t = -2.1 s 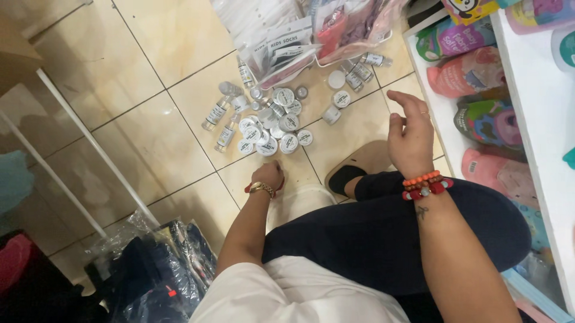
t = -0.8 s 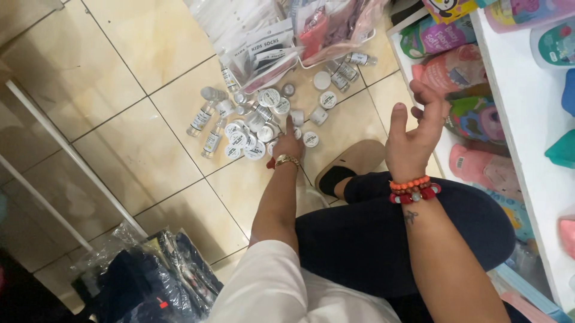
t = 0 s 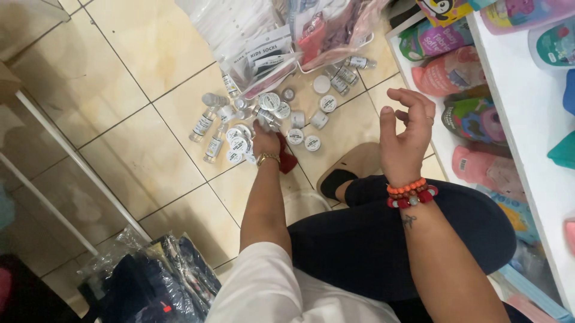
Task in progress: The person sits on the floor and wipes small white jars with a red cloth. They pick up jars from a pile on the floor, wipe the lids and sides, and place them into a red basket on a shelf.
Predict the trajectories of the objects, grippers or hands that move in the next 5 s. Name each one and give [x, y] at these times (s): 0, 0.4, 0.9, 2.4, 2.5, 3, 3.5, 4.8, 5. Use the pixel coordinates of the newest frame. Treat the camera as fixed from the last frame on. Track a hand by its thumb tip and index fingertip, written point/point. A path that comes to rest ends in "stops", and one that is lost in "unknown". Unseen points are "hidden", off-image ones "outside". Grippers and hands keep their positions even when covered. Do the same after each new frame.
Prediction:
red cloth: [286, 157] [288, 155] [287, 162] outside outside outside outside outside outside
small white Vapor Rub jar: hidden hidden [274, 141] outside outside outside outside outside outside
left hand: [271, 131]/[258, 121] [272, 131]/[253, 118] [280, 149]/[269, 132] outside outside outside outside outside unknown
right hand: [388, 108]/[391, 92] [384, 109]/[385, 93] [386, 108]/[384, 95] outside outside outside outside outside outside

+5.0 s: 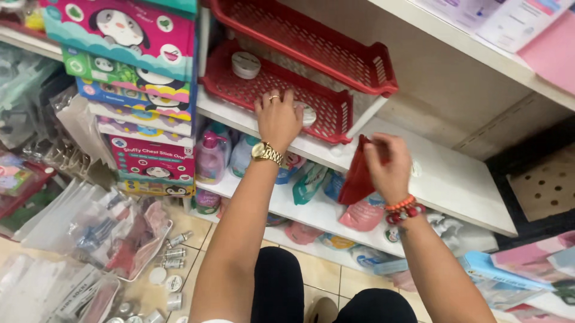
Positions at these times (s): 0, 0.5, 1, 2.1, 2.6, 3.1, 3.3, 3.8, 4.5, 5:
red cloth: [358, 172] [358, 172] [358, 172] [358, 172] [358, 172] [358, 172] [358, 172] [358, 172] [386, 166] [355, 209]
small white Vapor Rub jar: [414, 169] [414, 169] [414, 169] [414, 169] [414, 169] [414, 169] [414, 169] [414, 169] [410, 172] [372, 233]
small white Vapor Rub jar: [306, 117] [294, 108] [248, 74] [242, 63] [241, 65] [242, 68] [233, 68] [235, 78] stops
left hand: [302, 109]/[291, 93] [250, 117]/[245, 100] [248, 119]/[241, 102] [248, 115]/[241, 97] [249, 114]/[242, 97] [250, 117]/[243, 98] [255, 122]/[247, 100] [344, 171]/[348, 156] [385, 169]/[378, 161] [359, 210]/[356, 191]
right hand: [367, 145]/[372, 135] [277, 113]/[297, 105] [231, 85]/[247, 56] [214, 78]/[244, 45] [214, 80]/[242, 52] [216, 83]/[244, 52] [222, 72]/[242, 49] [337, 158]/[343, 137] [400, 177]/[417, 160] [387, 230]/[368, 222]

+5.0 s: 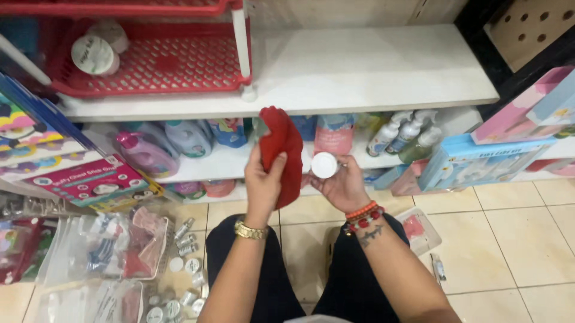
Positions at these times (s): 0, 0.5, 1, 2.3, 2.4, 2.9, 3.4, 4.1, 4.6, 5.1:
red cloth: [282, 153] [318, 178] [288, 196] [317, 175] [318, 176] [320, 175] [319, 175] [318, 165] [310, 158] [294, 164]
small white Vapor Rub jar: [324, 165] [326, 171] [327, 177] hidden hidden hidden hidden hidden hidden [303, 177]
left hand: [281, 154]/[271, 134] [303, 198]/[316, 178] [278, 186]/[273, 171] [316, 193]/[311, 183] [315, 198]/[310, 188] [313, 197]/[309, 186] [312, 197]/[311, 186] [318, 193]/[312, 174] [316, 179]/[307, 157] [286, 162]/[290, 155]
right hand: [337, 156]/[318, 154] [319, 173]/[311, 171] [309, 176]/[323, 160] [294, 192]/[316, 170] [295, 192]/[317, 169] [296, 191]/[310, 171] [296, 190]/[311, 168] [315, 173]/[305, 164] [315, 168]/[315, 153] [313, 171]/[304, 165]

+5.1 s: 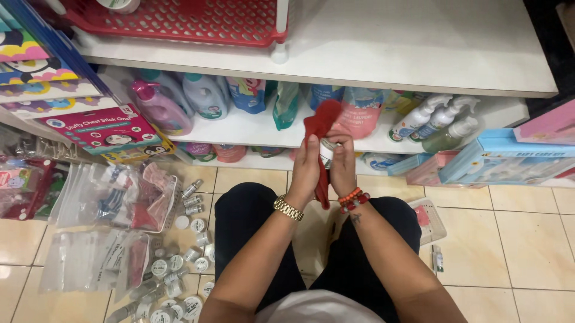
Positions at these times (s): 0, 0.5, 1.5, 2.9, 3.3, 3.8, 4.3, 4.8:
red cloth: [321, 135] [319, 141] [310, 145] [328, 143] [332, 146] [335, 146] [333, 144] [331, 141]
left hand: [315, 131]/[317, 125] [312, 139]/[312, 138] [301, 137]/[305, 134] [321, 166]/[320, 152] [329, 171]/[331, 155] [331, 173]/[332, 156] [332, 171]/[334, 153] [332, 167]/[334, 149]
right hand: [341, 145]/[329, 138] [334, 146]/[322, 144] [310, 168]/[320, 138] [318, 165]/[329, 140] [321, 167]/[328, 145] [323, 167]/[328, 149] [320, 169]/[325, 154] [319, 169]/[324, 150]

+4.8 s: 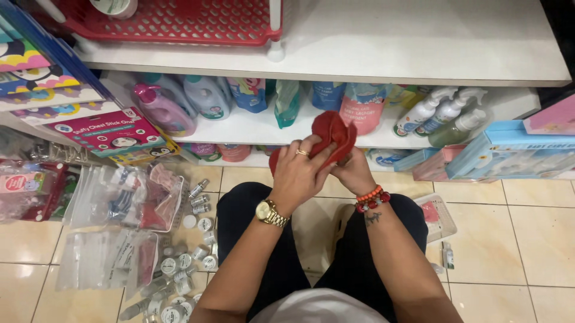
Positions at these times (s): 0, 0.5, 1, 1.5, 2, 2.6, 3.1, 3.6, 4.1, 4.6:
red cloth: [331, 139] [322, 134] [333, 145] [344, 133] [327, 128] [332, 138] [323, 133] [318, 132] [295, 123] [325, 149]
small white Vapor Rub jar: hidden [330, 155] [331, 153] [333, 150] [335, 147] [342, 155] [335, 153] [327, 146] [344, 138] [331, 143]
left hand: [333, 165]/[334, 147] [322, 155]/[319, 141] [323, 172]/[322, 160] [343, 168]/[340, 141] [319, 129]/[325, 124] [332, 137]/[338, 130] [315, 132]/[327, 129] [304, 126]/[316, 129] [305, 141]/[302, 123] [316, 123]/[311, 121]
right hand: [320, 167]/[326, 147] [317, 168]/[324, 138] [326, 158]/[332, 136] [348, 135]/[330, 128] [345, 138]/[342, 128] [364, 123]/[369, 112] [365, 129]/[350, 139] [332, 141]/[336, 130] [362, 130]/[347, 125] [340, 142]/[339, 123]

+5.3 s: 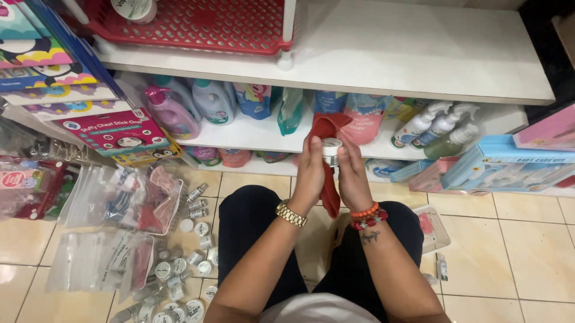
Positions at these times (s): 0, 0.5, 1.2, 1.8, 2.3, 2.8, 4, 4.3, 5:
red cloth: [328, 144] [325, 143] [320, 144] [323, 132] [326, 146] [321, 154] [322, 154] [319, 153] [314, 157]
small white Vapor Rub jar: [331, 151] [328, 158] [323, 157] [323, 159] [323, 162] [324, 170] [326, 169] [324, 168] [321, 167]
left hand: [315, 134]/[315, 126] [308, 131]/[319, 136] [300, 130]/[312, 135] [336, 146]/[330, 130] [307, 122]/[317, 128] [316, 126]/[323, 133] [314, 122]/[318, 126] [313, 120]/[319, 125] [306, 124]/[313, 131]
right hand: [343, 147]/[341, 134] [341, 154]/[338, 143] [338, 154]/[333, 142] [325, 163]/[329, 146] [321, 170]/[325, 148] [320, 172]/[319, 158] [322, 173]/[317, 157] [316, 174]/[320, 157] [318, 177]/[319, 154]

